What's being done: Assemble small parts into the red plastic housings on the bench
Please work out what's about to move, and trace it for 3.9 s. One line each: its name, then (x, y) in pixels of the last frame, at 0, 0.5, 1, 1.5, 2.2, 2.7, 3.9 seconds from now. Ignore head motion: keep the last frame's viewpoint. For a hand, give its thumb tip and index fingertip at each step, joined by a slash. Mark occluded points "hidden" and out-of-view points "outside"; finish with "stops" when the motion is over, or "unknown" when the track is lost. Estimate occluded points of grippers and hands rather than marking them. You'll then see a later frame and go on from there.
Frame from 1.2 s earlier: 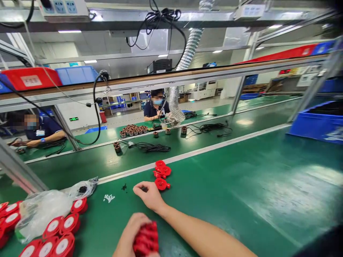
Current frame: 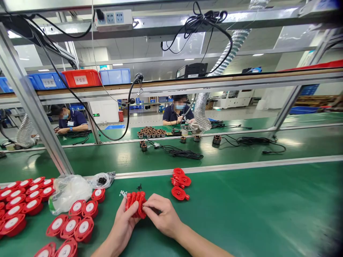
red plastic housing: (142, 205) (139, 204) (141, 207) (179, 194) (164, 191) stops
red plastic housing: (137, 203) (135, 203) (137, 204) (155, 228) (157, 246) stops
red plastic housing: (133, 201) (130, 201) (132, 205) (149, 227) (152, 241) stops
red plastic housing: (129, 201) (126, 201) (127, 206) (144, 227) (146, 237) stops
left hand: (138, 201)/(137, 195) (136, 200)/(134, 196) (141, 202)/(136, 200) (157, 236)/(148, 229) (117, 196)/(119, 198) (118, 194)/(120, 198) (142, 201)/(140, 212)
right hand: (145, 208)/(141, 209) (147, 215)/(140, 214) (143, 218)/(139, 201) (158, 196)/(153, 188) (145, 204)/(142, 195) (148, 206)/(145, 210) (144, 206)/(140, 209)

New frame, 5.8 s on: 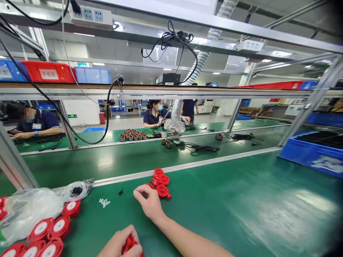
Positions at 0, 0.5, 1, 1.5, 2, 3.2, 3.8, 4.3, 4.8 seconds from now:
red plastic housing: (134, 246) (115, 223) (115, 222) (113, 221) (119, 226) (142, 190) stops
red plastic housing: (129, 244) (108, 222) (108, 224) (107, 222) (112, 227) (127, 241) stops
red plastic housing: hidden hidden (102, 216) (98, 217) (103, 218) (121, 243) stops
left hand: (138, 234)/(134, 244) (112, 202)/(116, 210) (112, 205)/(114, 215) (107, 206)/(112, 213) (115, 205)/(116, 219) (93, 208)/(100, 204) (96, 203)/(98, 208) (96, 202)/(99, 206) (125, 214)/(124, 224)
right hand: (135, 192)/(135, 195) (121, 223)/(117, 226) (122, 223)/(116, 227) (122, 229)/(117, 238) (120, 237)/(114, 216) (123, 202)/(122, 194) (128, 218)/(128, 215) (130, 221)/(129, 226) (129, 211)/(130, 216)

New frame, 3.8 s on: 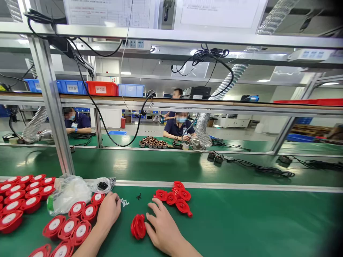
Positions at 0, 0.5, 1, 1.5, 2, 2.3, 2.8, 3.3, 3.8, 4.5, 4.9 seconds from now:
red plastic housing: (140, 226) (140, 226) (140, 226) (140, 226) (140, 226) (140, 226) (140, 226) (146, 227) (140, 218) (143, 225) (142, 224)
left hand: (118, 198)/(119, 203) (118, 198)/(120, 202) (146, 215)/(143, 225) (145, 213)/(143, 223) (145, 213)/(142, 224) (144, 212)/(141, 224) (144, 212)/(142, 226) (152, 241)/(149, 213) (146, 230)/(142, 203) (142, 235)/(146, 205) (142, 234)/(146, 206)
right hand: (147, 221)/(146, 218) (148, 224)/(147, 229) (149, 214)/(149, 219) (149, 213)/(147, 220) (148, 215)/(142, 219) (146, 219)/(141, 225) (147, 220)/(143, 224) (154, 209)/(153, 213) (150, 220)/(147, 225) (147, 224)/(144, 231) (149, 231)/(148, 241)

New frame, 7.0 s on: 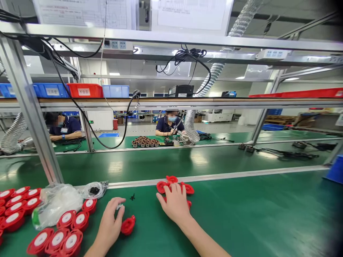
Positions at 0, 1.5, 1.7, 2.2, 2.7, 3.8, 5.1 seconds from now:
red plastic housing: (128, 226) (128, 226) (128, 226) (128, 226) (128, 226) (128, 226) (135, 214)
left hand: (123, 207)/(126, 203) (110, 204)/(112, 207) (108, 203)/(110, 208) (135, 216)/(134, 222) (137, 216)/(134, 223) (137, 215)/(133, 226) (133, 212)/(139, 213)
right hand: (159, 192)/(163, 188) (142, 203)/(142, 207) (145, 220)/(145, 224) (139, 217)/(139, 219) (139, 213)/(139, 216) (139, 220)/(137, 228) (140, 223)/(137, 230)

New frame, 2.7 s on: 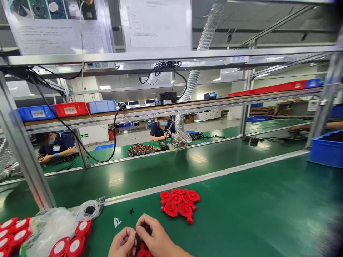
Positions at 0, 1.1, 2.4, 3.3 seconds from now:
red plastic housing: (144, 252) (144, 252) (130, 231) (131, 223)
left hand: (135, 233)/(134, 241) (135, 232)/(134, 246) (130, 229)/(139, 229) (135, 236)/(136, 221)
right hand: (137, 229)/(138, 233) (138, 238)/(137, 247) (138, 240)/(137, 249) (140, 232)/(136, 237)

